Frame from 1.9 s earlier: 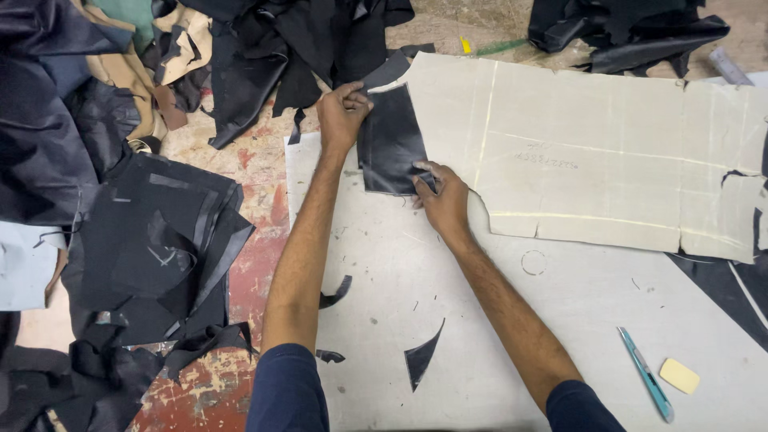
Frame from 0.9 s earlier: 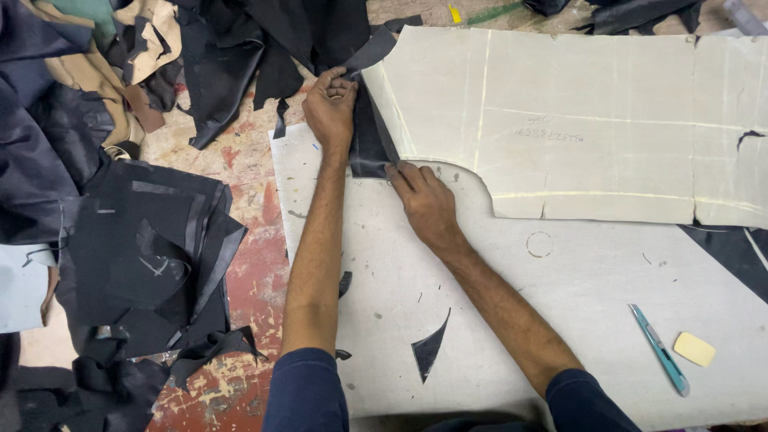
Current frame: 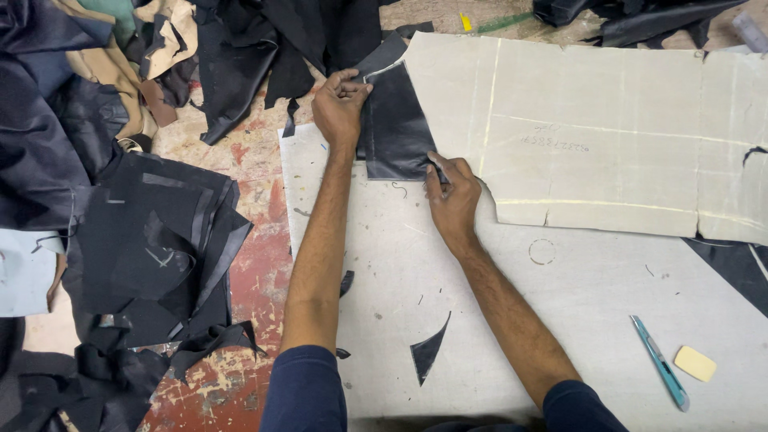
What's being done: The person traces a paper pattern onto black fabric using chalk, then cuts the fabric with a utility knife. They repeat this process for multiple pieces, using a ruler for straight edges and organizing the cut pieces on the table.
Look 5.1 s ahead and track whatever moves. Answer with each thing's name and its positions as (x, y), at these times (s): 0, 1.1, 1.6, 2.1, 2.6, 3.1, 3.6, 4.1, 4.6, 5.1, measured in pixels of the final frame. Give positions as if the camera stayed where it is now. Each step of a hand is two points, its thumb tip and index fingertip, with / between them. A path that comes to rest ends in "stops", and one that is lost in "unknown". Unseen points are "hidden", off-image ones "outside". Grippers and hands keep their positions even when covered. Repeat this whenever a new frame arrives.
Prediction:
left hand: (369, 85)/(356, 72) (369, 89)/(353, 68) (396, 131)/(383, 92) (385, 176)/(385, 94) (393, 150)/(387, 92) (392, 152)/(387, 91) (385, 153)/(390, 90) (387, 154)/(382, 83) stops
right hand: (428, 169)/(429, 151) (429, 169)/(429, 154) (427, 169)/(440, 142) (427, 171)/(441, 143) (419, 176)/(422, 160) (430, 175)/(432, 157) (444, 175)/(446, 155) (377, 183)/(405, 120) (370, 131)/(392, 79) (387, 183)/(400, 111)

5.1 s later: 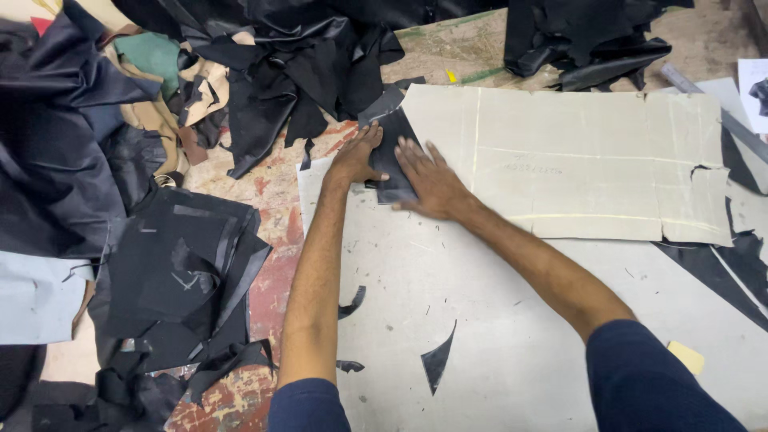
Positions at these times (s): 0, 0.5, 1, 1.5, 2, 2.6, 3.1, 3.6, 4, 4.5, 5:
chalk-marked black trapezoid panel: (394, 158) (405, 158) (412, 163) (548, 331) (546, 367) (529, 347) stops
steel ruler: (726, 120) (726, 120) (726, 120) (726, 120) (726, 120) (726, 120) outside outside outside (541, 352) (549, 357)
left hand: (387, 186)/(385, 124) (412, 201)/(414, 184) (417, 195)/(420, 191) (508, 287)/(510, 289) (498, 308)/(494, 304) (545, 362)/(491, 320) (481, 350)/(460, 334) (468, 335)/(460, 338) (484, 340)/(480, 332) (503, 336)/(489, 312) (496, 334)/(496, 307)
right hand: (390, 208)/(399, 147) (502, 323)/(496, 306) outside/(588, 417) outside/(705, 430) (572, 397)/(576, 331) outside outside outside outside outside outside

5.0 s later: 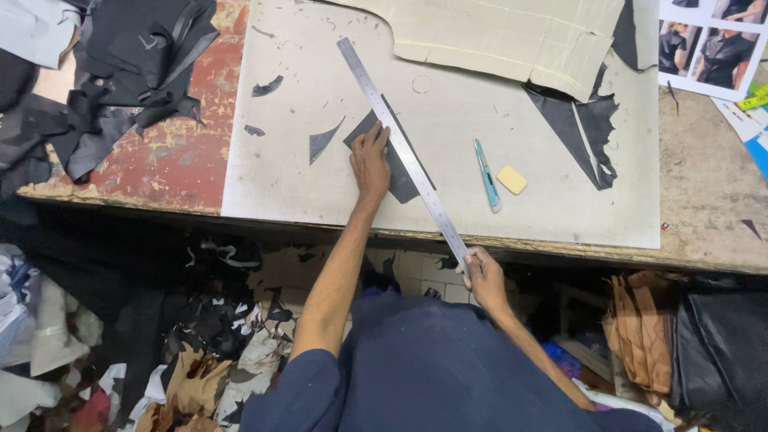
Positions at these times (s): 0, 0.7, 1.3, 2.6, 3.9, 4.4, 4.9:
beige paper pattern: (498, 30) (498, 30) (498, 30) (498, 30) (498, 30) outside outside
chalk-marked black trapezoid panel: (394, 156) (394, 156) (394, 156) (394, 156) (398, 138) (407, 153) (399, 150)
steel ruler: (406, 156) (688, 53) stops
teal utility knife: (487, 176) (487, 172) (418, 130) (467, 238) (645, 160) (526, 42) outside
left hand: (383, 150)/(388, 127) (419, 172)/(390, 130) (422, 186)/(388, 124) (419, 190)/(385, 121) (381, 111)/(378, 108) (393, 145)/(391, 142) (376, 147)/(376, 144)
right hand: (467, 257)/(461, 260) (493, 204)/(500, 191) (421, 138)/(421, 122) (463, 235)/(462, 228) (631, 159)/(637, 157) (528, 17)/(526, 25) outside

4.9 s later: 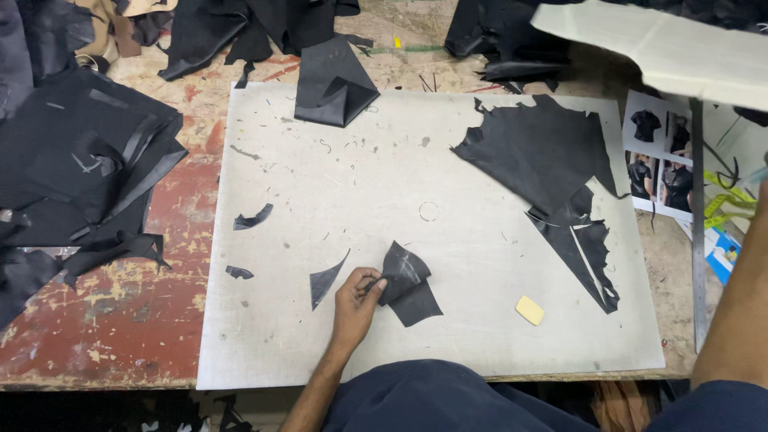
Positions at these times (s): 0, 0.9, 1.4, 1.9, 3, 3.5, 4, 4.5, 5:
beige paper pattern: (672, 48) (751, 180) stops
chalk-marked black trapezoid panel: (409, 283) (309, 151) stops
angular black leather piece: (334, 84) (334, 84) (319, 78) (214, 101) (256, 121) stops
teal utility knife: (757, 178) (674, 260) stops
yellow chalk block: (529, 311) (529, 311) (529, 311) (529, 311) (529, 311) (529, 311) (538, 316) (519, 317) (665, 307)
ragged black leather strip: (118, 252) (118, 252) (118, 252) (118, 252) (109, 223) (268, 234) (224, 331) hidden hidden
left hand: (385, 282)/(384, 277) (299, 190)/(269, 173) (337, 292)/(329, 283) (332, 281)/(326, 278) (76, 208)/(22, 170) (269, 248)/(255, 215) (212, 326)/(196, 317) (314, 294)/(301, 275) (544, 226)/(551, 192)
right hand: (730, 136)/(735, 143) (613, 214)/(621, 198) (357, 131)/(339, 106) (243, 67)/(251, 67) (416, 286)/(403, 273) (417, 295)/(406, 280) (492, 285)/(491, 269) (515, 327)/(512, 306) (573, 284)/(593, 282)

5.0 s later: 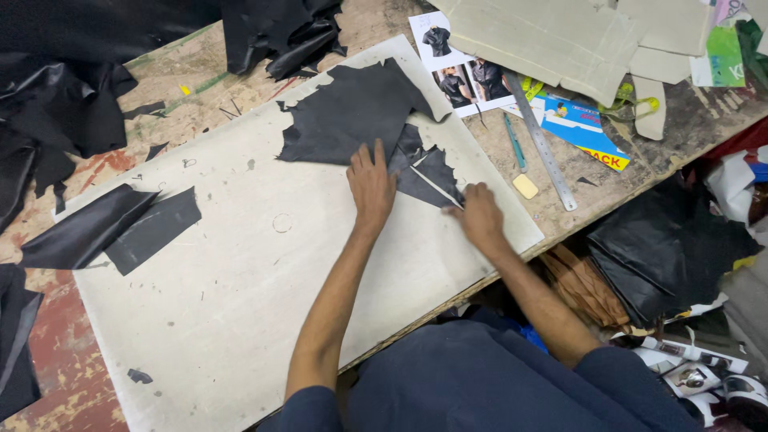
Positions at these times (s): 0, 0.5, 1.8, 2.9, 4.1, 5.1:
large ragged black leather piece: (352, 114) (364, 144) (328, 234) (317, 271) (298, 279) (300, 272)
left hand: (393, 175)/(376, 145) (367, 194)/(361, 187) (262, 355)/(257, 356) (242, 342)/(244, 349) (303, 376)/(282, 362) (176, 236)/(173, 232)
right hand: (452, 207)/(467, 195) (622, 208)/(635, 198) (449, 253)/(434, 244) (440, 326)/(424, 307) (285, 273)/(271, 229) (382, 286)/(373, 278)

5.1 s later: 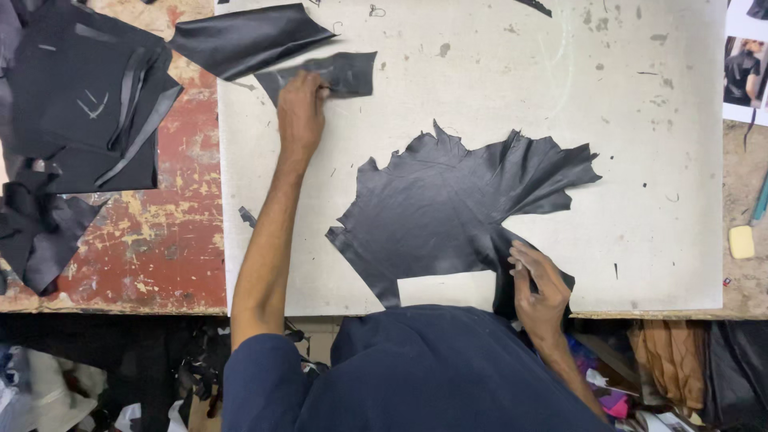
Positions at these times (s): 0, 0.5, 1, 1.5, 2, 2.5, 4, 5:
chalk-marked black trapezoid panel: (322, 77) (410, 218) (407, 226) (411, 239) (411, 198) (405, 218) stops
left hand: (330, 92)/(330, 87) (378, 202)/(385, 203) (386, 224)/(380, 202) (446, 294)/(445, 258) (334, 282)/(330, 266) (347, 284)/(344, 267) (360, 253)/(364, 240) (395, 236)/(405, 215)
right hand: (516, 261)/(513, 249) (451, 264)/(458, 230) (438, 277)/(428, 259) (456, 261)/(444, 245) (404, 237)/(401, 209) (405, 258)/(398, 229) (455, 242)/(449, 232) (462, 280)/(456, 270)

